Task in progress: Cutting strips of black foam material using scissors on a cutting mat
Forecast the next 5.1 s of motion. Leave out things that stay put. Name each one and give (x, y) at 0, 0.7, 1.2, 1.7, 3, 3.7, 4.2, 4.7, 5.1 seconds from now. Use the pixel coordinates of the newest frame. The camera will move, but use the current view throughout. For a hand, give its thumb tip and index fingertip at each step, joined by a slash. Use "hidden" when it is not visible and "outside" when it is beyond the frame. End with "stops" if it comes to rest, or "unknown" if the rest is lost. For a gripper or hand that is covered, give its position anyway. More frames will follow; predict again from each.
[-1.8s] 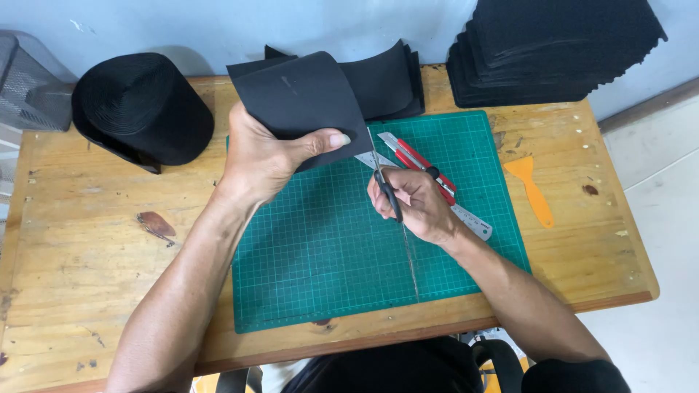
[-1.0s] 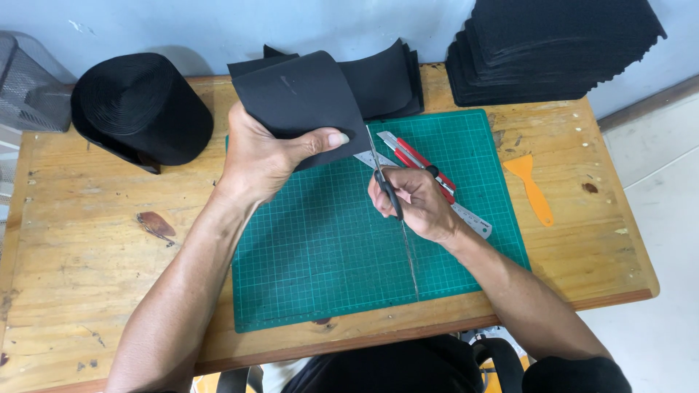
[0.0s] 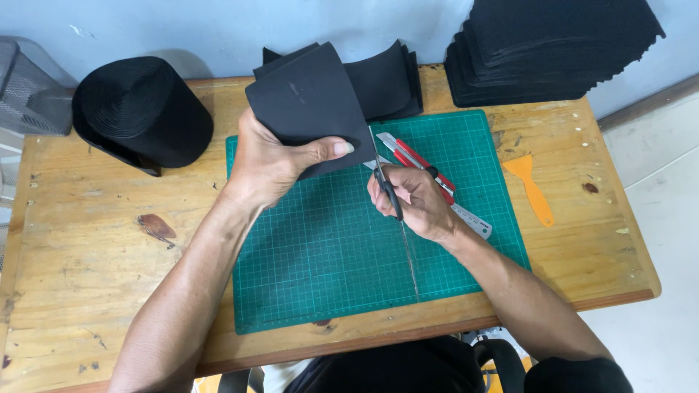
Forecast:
left hand: (345, 145)/(319, 110) (353, 157)/(331, 116) (335, 140)/(312, 109) (342, 145)/(317, 112) (336, 139)/(312, 107) stops

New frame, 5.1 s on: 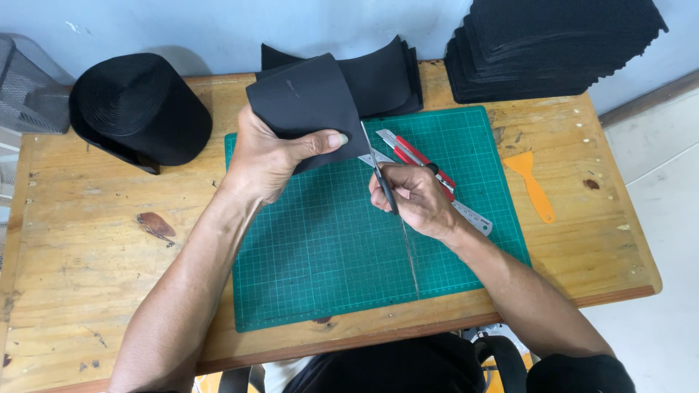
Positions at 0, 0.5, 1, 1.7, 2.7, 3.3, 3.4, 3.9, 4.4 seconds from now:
black foam strip: (307, 105) (307, 105) (309, 108) (298, 97) (299, 99) (301, 102) (302, 102) (327, 132) (322, 136)
black-handled scissors: (377, 169) (379, 170) (379, 166) (378, 171) (376, 172) (378, 172) (377, 173) (383, 156) (369, 171)
left hand: (340, 136)/(320, 104) (341, 134)/(320, 104) (344, 138)/(322, 108) (335, 127)/(311, 96) (337, 132)/(313, 99) (338, 131)/(315, 101) (336, 133)/(313, 104) (360, 187)/(313, 114) (366, 168)/(345, 125)
right hand: (366, 194)/(382, 213) (369, 195)/(383, 213) (370, 192)/(386, 209) (368, 196)/(381, 214) (369, 196)/(382, 213) (370, 195)/(382, 212) (371, 196)/(383, 214) (367, 184)/(392, 169) (364, 188)/(387, 167)

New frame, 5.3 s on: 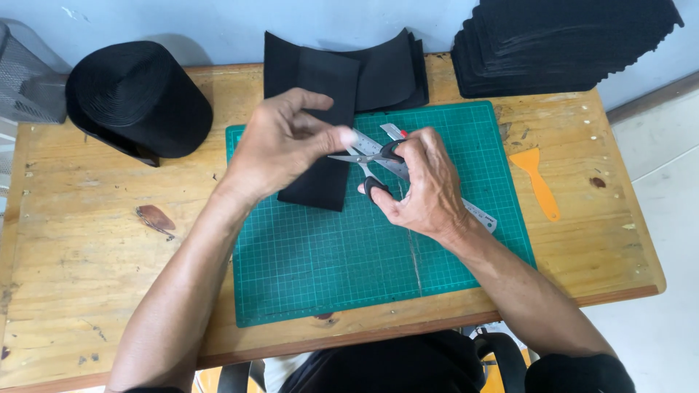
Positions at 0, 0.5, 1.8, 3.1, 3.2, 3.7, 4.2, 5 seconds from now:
black foam strip: (324, 127) (324, 127) (344, 119) (299, 98) (301, 100) (313, 106) (316, 109) (323, 115)
black-handled scissors: (369, 163) (366, 163) (403, 132) (380, 165) (381, 165) (386, 168) (385, 167) (387, 161)
left hand: (359, 137)/(333, 106) (346, 149)/(341, 116) (373, 156)/(355, 112) (324, 97)/(299, 83) (326, 99)/(300, 84) (336, 99)/(311, 83) (341, 102)/(316, 89) (348, 111)/(326, 97)
right hand: (372, 184)/(393, 159) (370, 184)/(392, 162) (386, 156)/(412, 130) (379, 193)/(379, 194) (377, 191)/(380, 194) (376, 193)/(385, 201) stops

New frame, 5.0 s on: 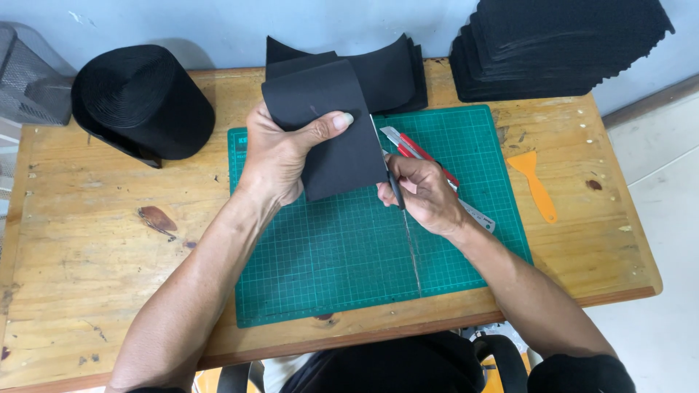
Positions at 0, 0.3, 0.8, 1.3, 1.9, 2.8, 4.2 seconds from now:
black-handled scissors: (387, 164) (389, 167) (389, 166) (389, 166) (391, 164) (408, 146) (386, 161)
left hand: (349, 114)/(327, 101) (348, 108)/(326, 95) (353, 112)/(331, 100) (354, 115)/(332, 103) (359, 121)/(336, 108) (361, 126)/(337, 113) (338, 102)/(318, 90)
right hand: (375, 190)/(388, 203) (376, 189)/(386, 204) (378, 191)/(388, 206) (376, 191)/(387, 204) (378, 185)/(388, 201) (397, 164)/(394, 179) (376, 187)/(387, 196)

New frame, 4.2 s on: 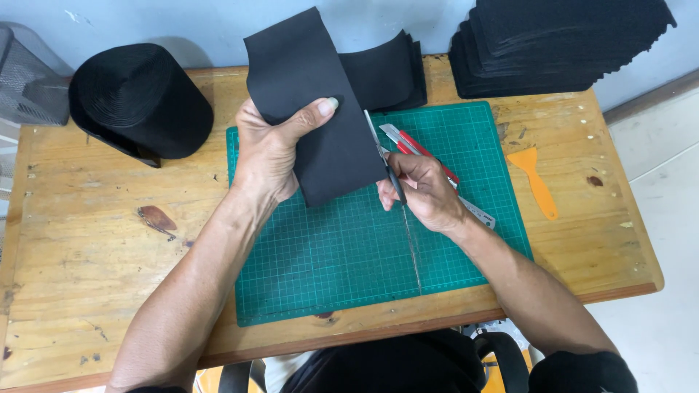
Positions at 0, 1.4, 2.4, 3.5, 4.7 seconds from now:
black foam strip: (316, 111) (334, 122) (322, 110) (331, 116) (333, 121)
black-handled scissors: (384, 158) (400, 146) (389, 161) (390, 159) (390, 154)
left hand: (335, 99)/(315, 87) (363, 122)/(341, 111) (344, 106)/(324, 96) (354, 117)/(335, 105) (355, 118)/(336, 106)
right hand: (375, 184)/(386, 193) (391, 167)/(389, 177) (385, 187)/(390, 182) (372, 181)/(389, 189) (379, 176)/(395, 192)

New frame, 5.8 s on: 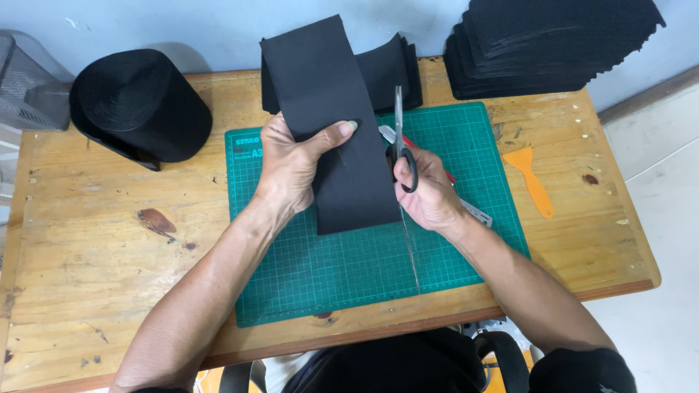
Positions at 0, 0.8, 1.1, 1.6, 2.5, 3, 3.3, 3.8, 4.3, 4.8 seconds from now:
black foam strip: (335, 126) (328, 128) (347, 146) (347, 138) (305, 113) (330, 128) (329, 126) (333, 129) (334, 133) (337, 136)
black-handled scissors: (400, 142) (460, 115) (433, 116) (451, 98) (422, 121) (383, 152) (384, 151) (384, 150) stops
left hand: (352, 122)/(334, 112) (343, 112)/(322, 100) (367, 127)/(347, 113) (365, 125)/(345, 113) (322, 94)/(299, 85) (346, 109)/(324, 95) (346, 108)/(327, 95) (350, 113)/(329, 100) (351, 117)/(330, 104) (354, 119)/(333, 107)
right hand: (396, 164)/(405, 180) (430, 140)/(425, 120) (400, 142)/(428, 117) (417, 125)/(446, 109) (406, 138)/(407, 150) (376, 175)/(387, 186) (375, 173)/(392, 188) (375, 173)/(387, 192) (373, 173)/(388, 194) (380, 168)/(390, 187)

